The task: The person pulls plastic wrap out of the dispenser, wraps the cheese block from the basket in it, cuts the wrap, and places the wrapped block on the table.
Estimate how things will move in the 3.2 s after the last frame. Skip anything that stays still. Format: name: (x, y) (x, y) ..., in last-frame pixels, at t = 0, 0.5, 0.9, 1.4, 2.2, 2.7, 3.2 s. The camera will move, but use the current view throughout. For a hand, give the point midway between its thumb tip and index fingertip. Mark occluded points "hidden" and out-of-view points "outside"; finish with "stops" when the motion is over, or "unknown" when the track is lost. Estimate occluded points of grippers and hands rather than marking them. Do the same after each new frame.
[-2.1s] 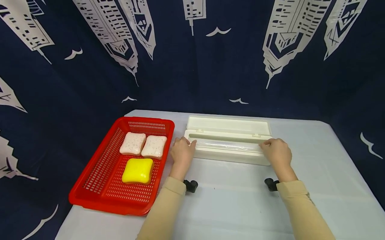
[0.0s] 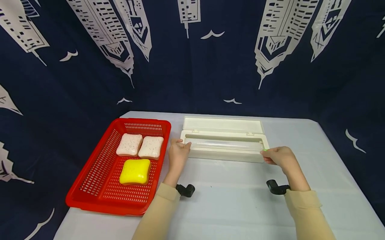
clear plastic wrap sheet: (225, 147) (224, 149) (224, 143) (226, 131) (229, 117) (232, 110) (233, 112)
left hand: (190, 142) (194, 152) (195, 137) (192, 117) (191, 93) (190, 83) (186, 84)
right hand: (268, 154) (262, 153) (264, 138) (271, 119) (284, 94) (296, 83) (308, 88)

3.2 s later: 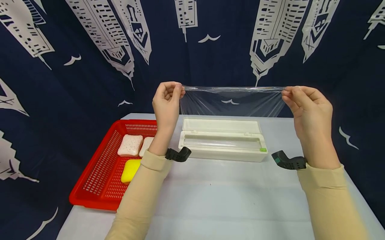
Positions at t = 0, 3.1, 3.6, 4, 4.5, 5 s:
yellow cheese block: (131, 171) (131, 171) (139, 169) (138, 165) (138, 153) (173, 170)
clear plastic wrap sheet: (229, 110) hidden hidden hidden (222, 191) (221, 191)
left hand: (184, 85) (138, 162) (139, 169) (138, 167) (137, 155) (170, 170)

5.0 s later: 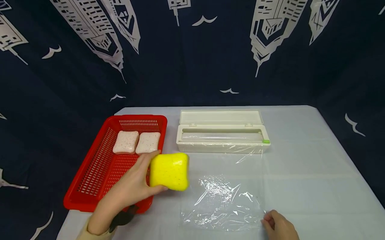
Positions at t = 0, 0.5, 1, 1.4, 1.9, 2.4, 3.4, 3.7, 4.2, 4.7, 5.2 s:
yellow cheese block: (170, 171) (222, 192) (223, 195) (221, 194) (221, 194) (221, 194) (221, 194) (221, 194) (221, 194) (221, 194) (222, 182)
clear plastic wrap sheet: (223, 187) (222, 187) (222, 186) (223, 186) (222, 185) (222, 180) (222, 181) (222, 180) (222, 181) (222, 181) (222, 172)
left hand: (167, 170) (219, 192) (221, 193) (205, 214) (187, 221) (188, 209) (189, 199) (187, 198) (210, 211) (214, 208) (210, 191)
right hand: (268, 222) (267, 221) (267, 220) (267, 222) (268, 227) (272, 212) (263, 203) (265, 198) (250, 209) (241, 210) (244, 190)

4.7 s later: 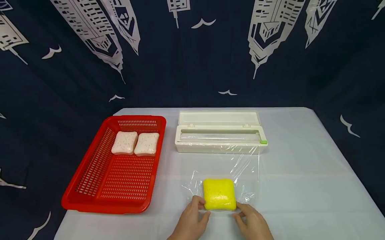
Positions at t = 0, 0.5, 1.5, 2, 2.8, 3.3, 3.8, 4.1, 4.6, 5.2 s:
yellow cheese block: (219, 194) (220, 182) (218, 169) (218, 169) (217, 163) (217, 162) stops
clear plastic wrap sheet: (220, 181) (220, 173) (218, 167) (218, 167) (217, 163) stops
left hand: (212, 208) (208, 191) (206, 169) (203, 169) (200, 160) (198, 160) (206, 156) (205, 154) (220, 141) (255, 142)
right hand: (239, 210) (241, 190) (238, 170) (241, 168) (241, 157) (242, 156) (237, 159) (241, 157) (257, 141) (257, 141)

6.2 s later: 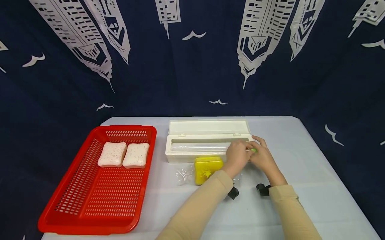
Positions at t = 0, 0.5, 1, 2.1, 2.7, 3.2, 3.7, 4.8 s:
green sliding cutter: (253, 150) (250, 148) (226, 148) (185, 148) (170, 149) hidden hidden (171, 149)
left hand: (257, 150) (252, 150) (229, 148) (188, 149) (173, 149) (178, 151) (183, 156) (183, 170)
right hand: (250, 149) (249, 149) (246, 148) (246, 147) (246, 147) (249, 147) (248, 156) (244, 165)

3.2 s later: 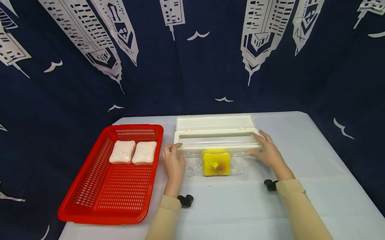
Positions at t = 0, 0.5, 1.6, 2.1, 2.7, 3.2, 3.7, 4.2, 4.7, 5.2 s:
yellow cheese block: (216, 163) (216, 163) (216, 163) (216, 163) (216, 163) (216, 163) (216, 163) (215, 163) (215, 163) (216, 175)
clear plastic wrap sheet: (217, 164) (217, 164) (216, 164) (215, 162) (215, 162) (215, 163) (216, 163) (216, 164) (217, 164) (217, 176)
left hand: (185, 148) (190, 152) (190, 165) (212, 153) (200, 156) (205, 160) (194, 157) (196, 160) (200, 159) (202, 169)
right hand: (255, 143) (254, 151) (250, 161) (233, 150) (236, 154) (235, 157) (246, 155) (242, 163) (238, 159) (239, 170)

